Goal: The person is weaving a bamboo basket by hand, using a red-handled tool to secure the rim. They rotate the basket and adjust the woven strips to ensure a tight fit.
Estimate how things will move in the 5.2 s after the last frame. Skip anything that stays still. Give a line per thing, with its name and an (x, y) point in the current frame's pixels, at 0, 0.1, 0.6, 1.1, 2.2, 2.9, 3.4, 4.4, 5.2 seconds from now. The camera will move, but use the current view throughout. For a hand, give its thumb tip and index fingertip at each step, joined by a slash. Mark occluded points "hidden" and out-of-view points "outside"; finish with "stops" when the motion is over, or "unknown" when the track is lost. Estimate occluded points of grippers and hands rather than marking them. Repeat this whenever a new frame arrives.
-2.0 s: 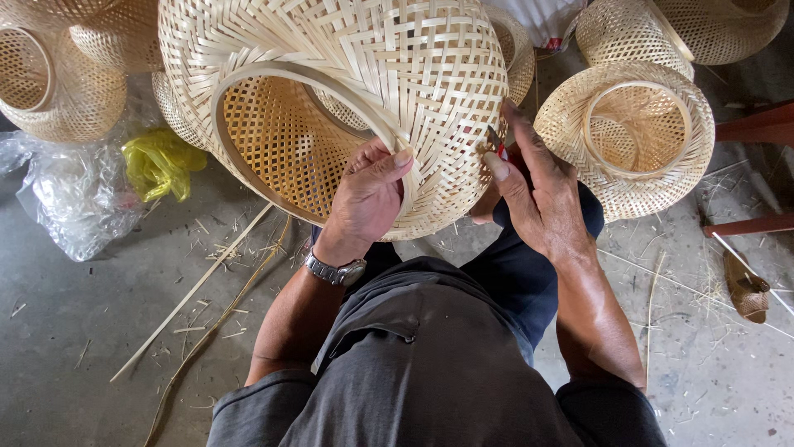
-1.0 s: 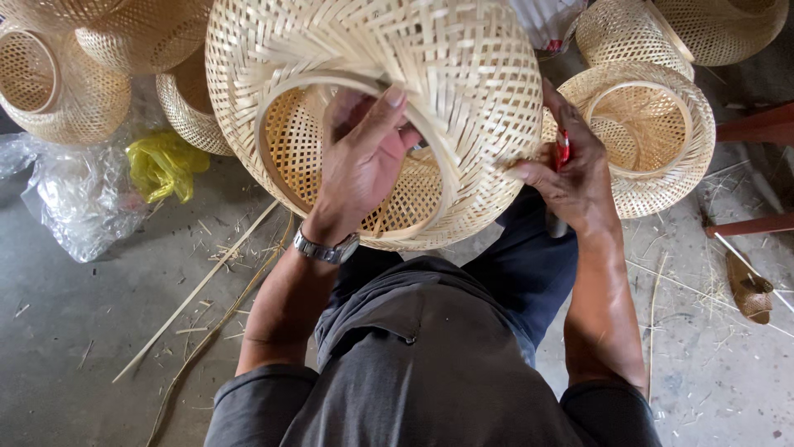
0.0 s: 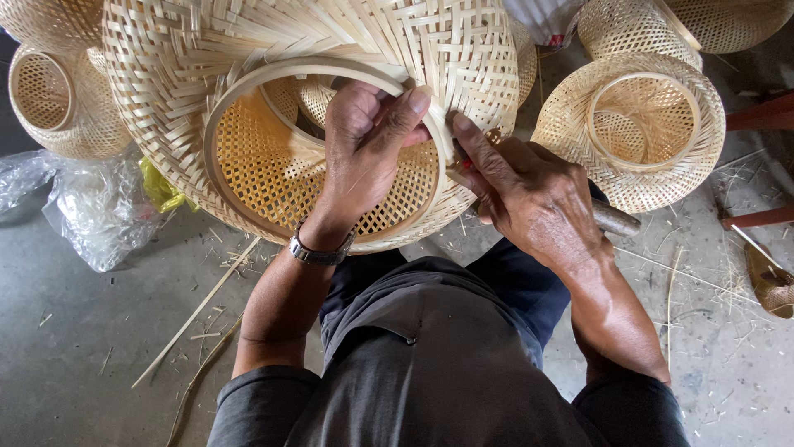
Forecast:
large woven bamboo basket: (313, 97) (314, 98) (312, 99) (309, 106) (328, 113) (292, 103) (297, 112) (306, 113) (324, 106)
knife with red-wrapped handle: (478, 169) (476, 169) (473, 170) hidden hidden (457, 189) (449, 187) (505, 170) (513, 166)
left hand: (419, 97)/(426, 83) (419, 95)/(428, 83) (416, 95)/(421, 87) (407, 110)/(404, 107) (417, 156)/(388, 91) (417, 168)/(388, 104) (419, 162)/(402, 116) (402, 157)/(392, 123) (402, 151)/(378, 100)
right hand: (462, 185)/(464, 119) (459, 182)/(469, 114) (466, 183)/(452, 123) (486, 137)/(482, 101) (489, 149)/(490, 112) (451, 202)/(465, 142) (437, 185)/(442, 136) (477, 162)/(481, 136) (507, 169)/(523, 129)

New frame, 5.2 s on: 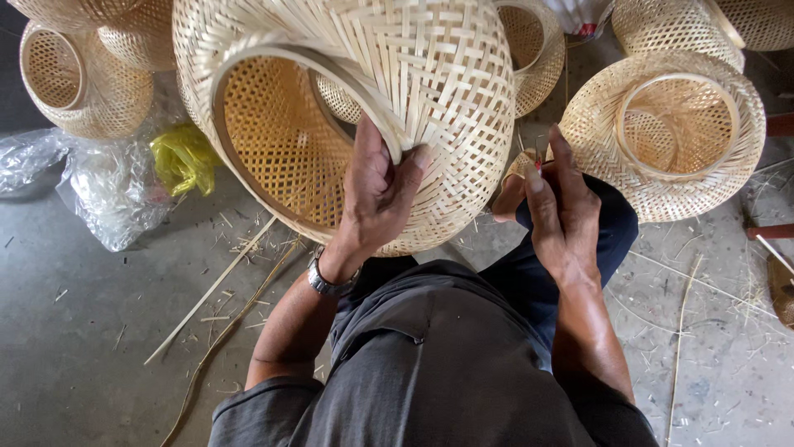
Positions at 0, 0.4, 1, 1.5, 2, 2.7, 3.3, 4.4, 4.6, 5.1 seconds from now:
large woven bamboo basket: (344, 99) (376, 115) (333, 97) (319, 99) (326, 105) (310, 105) (312, 100) (331, 111) (332, 112) (339, 112)
knife with red-wrapped handle: (540, 171) (537, 195) (481, 192) (472, 191) (473, 181) (473, 187) hidden (476, 170) stops
left hand: (424, 152)/(402, 96) (448, 182)/(412, 92) (449, 178)/(418, 91) (438, 171)/(404, 90) (432, 165)/(399, 78) (427, 168)/(394, 84) (421, 173)/(399, 89) (435, 173)/(434, 138) (434, 171)/(433, 145) (439, 172)/(432, 148)
right hand: (533, 175)/(554, 133) (524, 200)/(551, 144) (492, 206)/(469, 154) (465, 203)/(444, 167) (471, 192)/(468, 138) (456, 199)/(438, 172) (514, 137)/(514, 107) (472, 185)/(466, 121) (472, 186)/(461, 125) (466, 206)/(441, 151)

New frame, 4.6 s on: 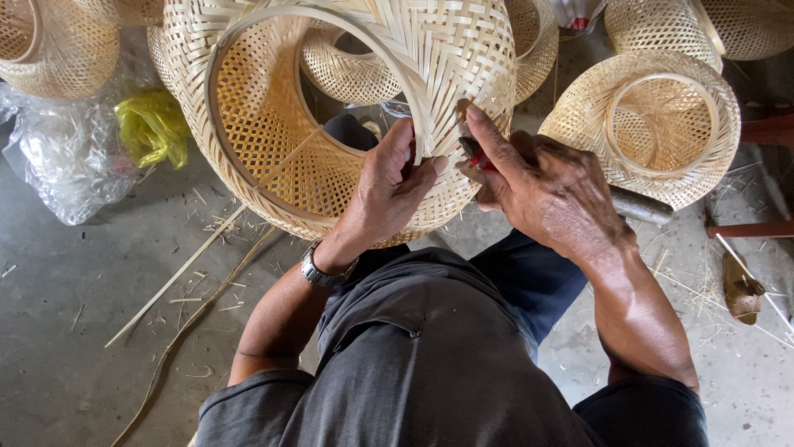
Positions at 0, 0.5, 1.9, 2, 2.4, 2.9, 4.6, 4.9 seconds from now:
large woven bamboo basket: (339, 89) (346, 91) (347, 93) (346, 94) (366, 99) (368, 103) hidden hidden
knife with red-wrapped handle: (486, 161) (491, 163) (549, 136) (571, 114) (549, 129) (544, 135) (495, 236) (494, 236)
left hand: (443, 161)/(444, 133) (447, 162)/(442, 136) (438, 163)/(441, 133) (439, 168)/(442, 141) (385, 125)/(390, 83) (356, 25)/(363, 40) unknown
right hand: (480, 178)/(478, 113) (471, 199)/(453, 139) (529, 130)/(544, 93) (536, 103)/(550, 81) (504, 136)/(511, 86) (497, 140)/(509, 97) (489, 214)/(477, 214) (488, 214)/(476, 214)

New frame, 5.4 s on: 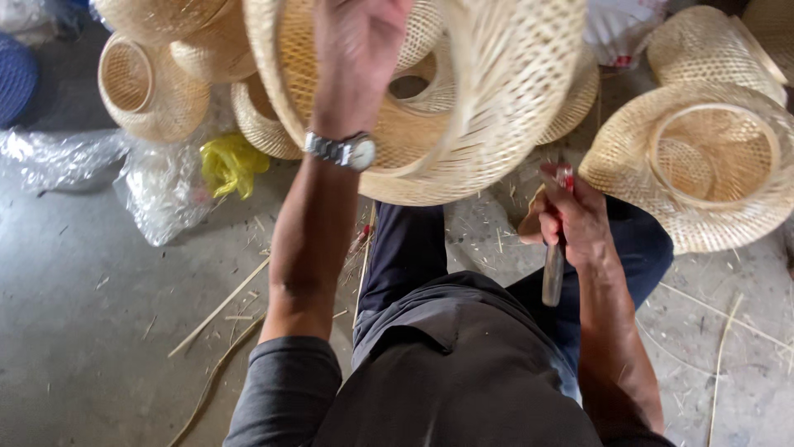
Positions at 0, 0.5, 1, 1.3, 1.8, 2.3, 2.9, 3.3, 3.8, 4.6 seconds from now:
large woven bamboo basket: (416, 50) (386, 59) (405, 102) (417, 111) (415, 116) (399, 91) (393, 60) (371, 64) (378, 78) (375, 54)
knife with red-wrapped handle: (563, 186) (587, 144) (549, 164) (540, 167) (527, 173) (583, 170) (570, 150) (565, 122) (553, 114) (581, 163)
left hand: outside outside (363, 5)/(379, 11) (370, 14)/(394, 13) (373, 22)/(389, 24) (365, 14)/(383, 15) (388, 43)/(410, 40) (432, 100)/(432, 96) (447, 126)/(445, 120) (366, 12)/(373, 10)
right hand: (552, 183)/(542, 170) (523, 147)/(551, 108) (499, 198)/(508, 135) (493, 207)/(503, 141) (485, 210)/(494, 153) (539, 164)/(554, 143) (525, 146)/(544, 118) (527, 121)/(552, 76) (507, 127)/(517, 91) (545, 162)/(545, 133)

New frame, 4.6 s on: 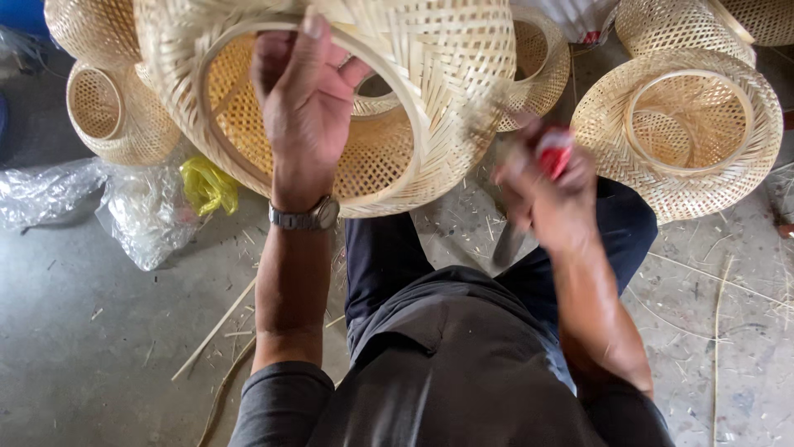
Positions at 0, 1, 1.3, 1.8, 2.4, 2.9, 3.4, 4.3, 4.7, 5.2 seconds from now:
large woven bamboo basket: (326, 68) (337, 62) (345, 64) (305, 69) (311, 82) (322, 87) (351, 80) (390, 93) (387, 109) (388, 107)
knife with red-wrapped handle: (552, 155) (499, 198) (498, 198) (554, 147) (508, 102) (512, 108) (524, 106) (535, 182) (565, 193) (515, 189)
left hand: (310, 27)/(317, 23) (285, 44)/(292, 29) (284, 38)/(299, 45) (305, 62)/(309, 47) (400, 157)/(397, 158) (319, 104)/(364, 99) (317, 28)/outside (464, 164)/(457, 136) (473, 177)/(469, 154) (477, 179)/(474, 153)
right hand: (515, 157)/(513, 128) (460, 224)/(482, 122) (459, 224)/(478, 123) (500, 139)/(518, 93) (463, 150)/(488, 42) (458, 149)/(483, 53) (466, 130)/(485, 80) (493, 186)/(524, 139) (551, 195)/(563, 166) (505, 213)/(522, 171)

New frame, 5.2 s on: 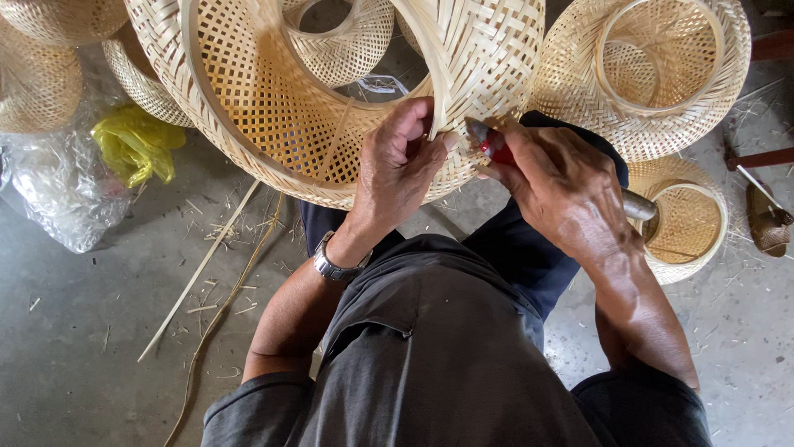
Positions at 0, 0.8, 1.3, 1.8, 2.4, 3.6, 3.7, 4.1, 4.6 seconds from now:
large woven bamboo basket: (337, 47) (327, 41) (326, 38) (318, 40) (273, 29) (358, 45) (358, 46) stops
knife with red-wrapped handle: (496, 147) (489, 145) (479, 144) (481, 143) (470, 160) (503, 139) (494, 143) (489, 150) (500, 140)
left hand: (453, 136)/(448, 105) (452, 136)/(451, 108) (450, 135)/(450, 103) (448, 135)/(449, 99) (424, 122)/(424, 86) (453, 133)/(457, 94) (452, 132)/(458, 94) (442, 140)/(461, 100) (454, 140)/(461, 109)
right hand: (485, 175)/(504, 124) (503, 165)/(508, 124) (489, 159)/(496, 128) (475, 169)/(483, 124) (472, 167)/(473, 139) (475, 167)/(468, 93) (475, 169)/(460, 98) (490, 164)/(467, 114) (489, 154)/(470, 124)

